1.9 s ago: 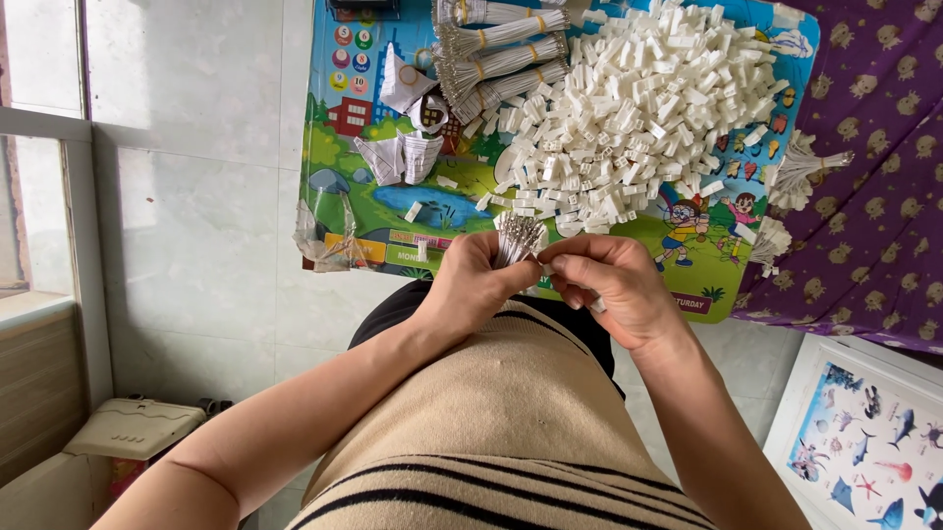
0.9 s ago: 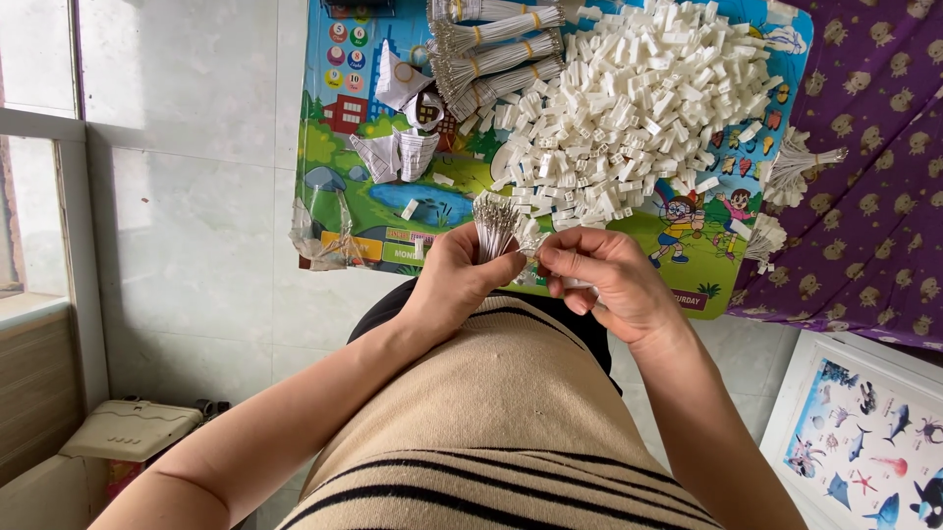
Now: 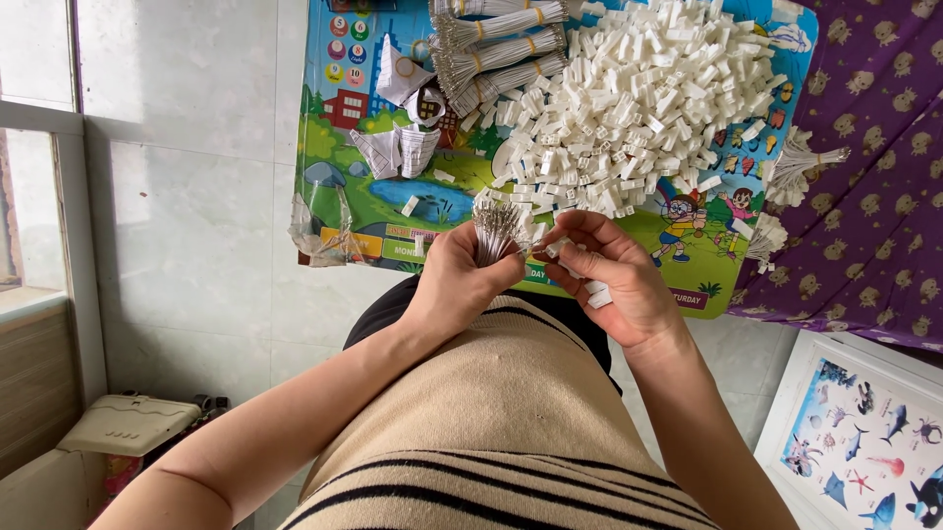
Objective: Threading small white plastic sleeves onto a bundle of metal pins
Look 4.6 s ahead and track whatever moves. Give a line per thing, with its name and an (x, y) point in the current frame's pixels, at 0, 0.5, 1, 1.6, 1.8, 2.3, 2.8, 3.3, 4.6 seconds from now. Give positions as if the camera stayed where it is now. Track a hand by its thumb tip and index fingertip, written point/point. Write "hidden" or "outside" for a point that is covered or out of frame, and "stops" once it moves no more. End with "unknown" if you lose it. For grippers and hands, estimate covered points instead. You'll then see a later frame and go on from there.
bundle of white wires with metal pins: (494, 243) (497, 247) (492, 246) (487, 233) (503, 246) (510, 252) (511, 253) (500, 238) (510, 256)
handful of white plastic sleeves: (595, 290) (572, 298) (564, 292) (616, 291) (611, 282) (602, 282) (589, 300) (624, 285) (588, 307)
left hand: (519, 263)/(507, 273) (527, 259)/(507, 273) (524, 247)/(501, 271) (515, 238)/(501, 261) (530, 260)/(508, 277) (534, 269)/(510, 285) (538, 269)/(513, 284) (538, 246)/(529, 260) (535, 275)/(516, 289)
right hand: (563, 245)/(562, 219) (540, 249)/(541, 224) (552, 240)/(550, 220) (600, 233)/(587, 212) (600, 218)/(579, 204) (582, 222)/(568, 226) (560, 237)/(549, 245) (602, 229)/(587, 213) (546, 257)/(543, 260)

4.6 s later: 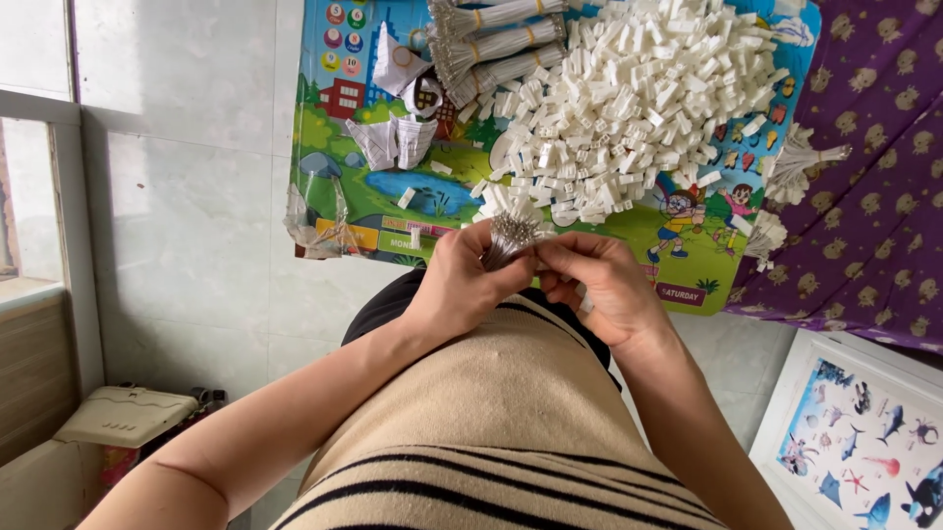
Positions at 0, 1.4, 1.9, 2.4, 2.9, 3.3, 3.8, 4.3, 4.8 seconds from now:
bundle of white wires with metal pins: (505, 246) (503, 238) (504, 238) (512, 242) (506, 234) (499, 234) stops
handful of white plastic sleeves: (585, 299) (605, 266) hidden hidden hidden hidden hidden hidden hidden
left hand: (531, 265)/(512, 279) (536, 252)/(518, 269) (528, 257)/(510, 272) (535, 261)/(515, 277) (553, 238)/(532, 260) (541, 243)/(526, 256) (526, 241)/(513, 255) (517, 243)/(507, 262) (524, 239)/(519, 263)
right hand: (542, 248)/(539, 251) (583, 221)/(560, 218) (559, 239)/(548, 239) (564, 241)/(545, 241) (566, 233)/(541, 228) (577, 232)/(564, 217) (546, 241)/(538, 236) (560, 247)/(562, 202) (539, 242)/(550, 210)

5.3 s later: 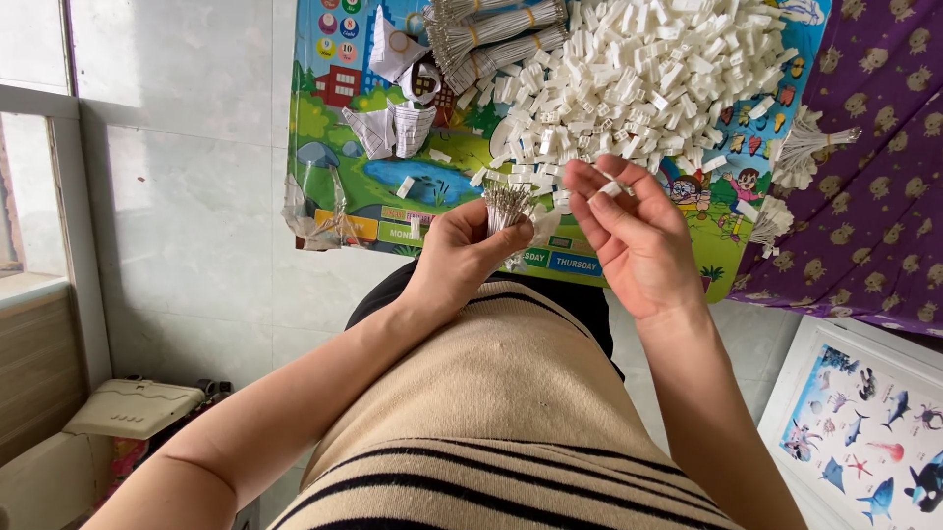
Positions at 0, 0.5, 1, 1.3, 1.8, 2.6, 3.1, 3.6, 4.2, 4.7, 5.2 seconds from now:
bundle of white wires with metal pins: (504, 219) (511, 231) (509, 228) (503, 221) (488, 207) (595, 175) (597, 247) (581, 246) (597, 196) (600, 188) (612, 196)
handful of white plastic sleeves: hidden hidden hidden hidden hidden hidden (680, 173) (691, 247) stops
left hand: (541, 220)/(520, 240) (546, 248)/(515, 267) (544, 246)/(520, 264) (543, 237)/(527, 251) (517, 200)/(514, 219) (647, 126)/(631, 163) (643, 213)/(634, 218) (630, 235)/(625, 238) (654, 196)/(647, 197) (645, 207)/(632, 206) (648, 212)/(632, 218)
right hand: (595, 197)/(597, 162) (576, 206)/(561, 185) (575, 218)/(567, 194) (562, 217)/(559, 198) (572, 208)/(574, 192) (604, 156)/(612, 162) (700, 128)/(678, 130) (682, 203)/(668, 219) (690, 217)/(678, 170) (699, 201)/(682, 178) (694, 201)/(681, 192)

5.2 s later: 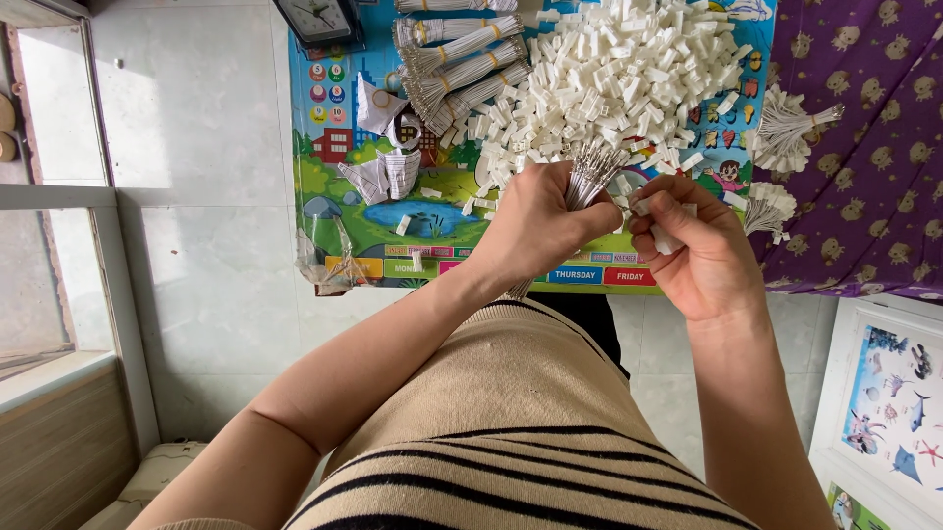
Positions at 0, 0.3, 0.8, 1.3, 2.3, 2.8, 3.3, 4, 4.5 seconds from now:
bundle of white wires with metal pins: (573, 203) (577, 204) (580, 205) (578, 206) (563, 242) (548, 166) (553, 132) (566, 134) (565, 130)
handful of white plastic sleeves: (666, 236) (664, 235) (671, 242) (665, 243) (664, 259) (664, 191) (664, 179) (656, 194) hidden
left hand: (607, 213)/(595, 221) (612, 215)/(601, 221) (611, 219)/(585, 221) (610, 223)/(586, 225) (601, 223)/(597, 240) (596, 161)/(590, 169) (594, 152)/(575, 161) stops
right hand: (659, 197)/(647, 191) (661, 192)/(648, 189) (655, 192)/(645, 200) (648, 190)/(638, 202) (647, 208)/(641, 214) (655, 167)/(638, 145) (651, 143)/(637, 123) (629, 130)/(617, 150) (624, 130)/(609, 151)

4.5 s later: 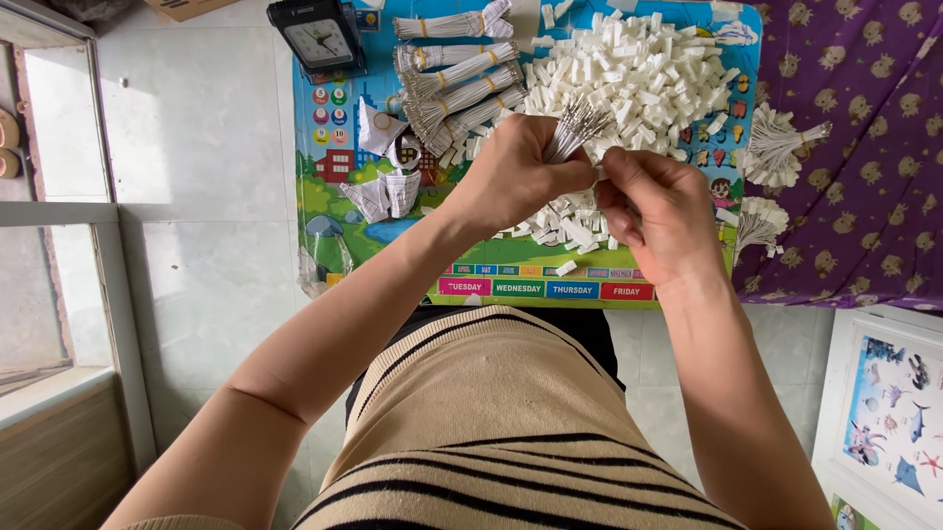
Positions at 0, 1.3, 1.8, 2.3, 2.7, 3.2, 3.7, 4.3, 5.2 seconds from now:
bundle of white wires with metal pins: (557, 156) (559, 167) (574, 173) (552, 171) (561, 177) (556, 175) (551, 172) (549, 171) (564, 180)
handful of white plastic sleeves: hidden hidden hidden (656, 213) (661, 202) (657, 210) (639, 218) (632, 215) (631, 211)
left hand: (591, 176)/(569, 185) (580, 135)/(559, 169) (594, 151)/(595, 178) (585, 177)/(564, 193) (607, 168)/(583, 191) (603, 170)/(592, 173) (597, 167)/(586, 180) (594, 179)/(588, 180) (596, 192)/(570, 201)
right hand: (613, 155)/(600, 175) (659, 154)/(615, 179) (572, 199)/(559, 237) (650, 146)/(629, 158) (657, 146)/(635, 159) (652, 149)/(637, 166) (626, 169)/(612, 153) (633, 178)/(615, 153) (645, 167)/(630, 174)

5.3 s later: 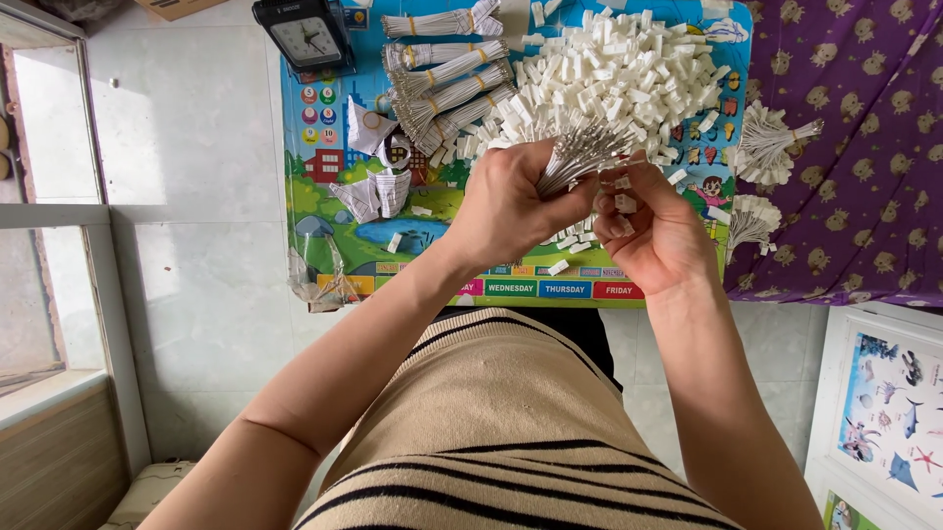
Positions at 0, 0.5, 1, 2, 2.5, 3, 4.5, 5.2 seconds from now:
bundle of white wires with metal pins: (556, 180) (567, 177) (539, 169) (554, 173) (561, 176) (547, 172) (547, 169) (552, 177)
handful of white plastic sleeves: (622, 211) (621, 220) (655, 211) (645, 230) (639, 227) (625, 220) (626, 177) (609, 183)
left hand: (586, 188)/(558, 199) (595, 182)/(564, 195) (588, 175)/(558, 187) (591, 184)/(554, 192) (597, 183)/(564, 190) (595, 169)/(578, 185) (594, 189)/(568, 203) (601, 195)/(591, 205)
right hand: (635, 164)/(621, 175) (623, 171)/(629, 188) (658, 166)/(651, 151) (649, 152)/(644, 181) (635, 151)/(630, 178) (647, 147)/(633, 163) (657, 170)/(642, 162) (633, 176)/(617, 172)

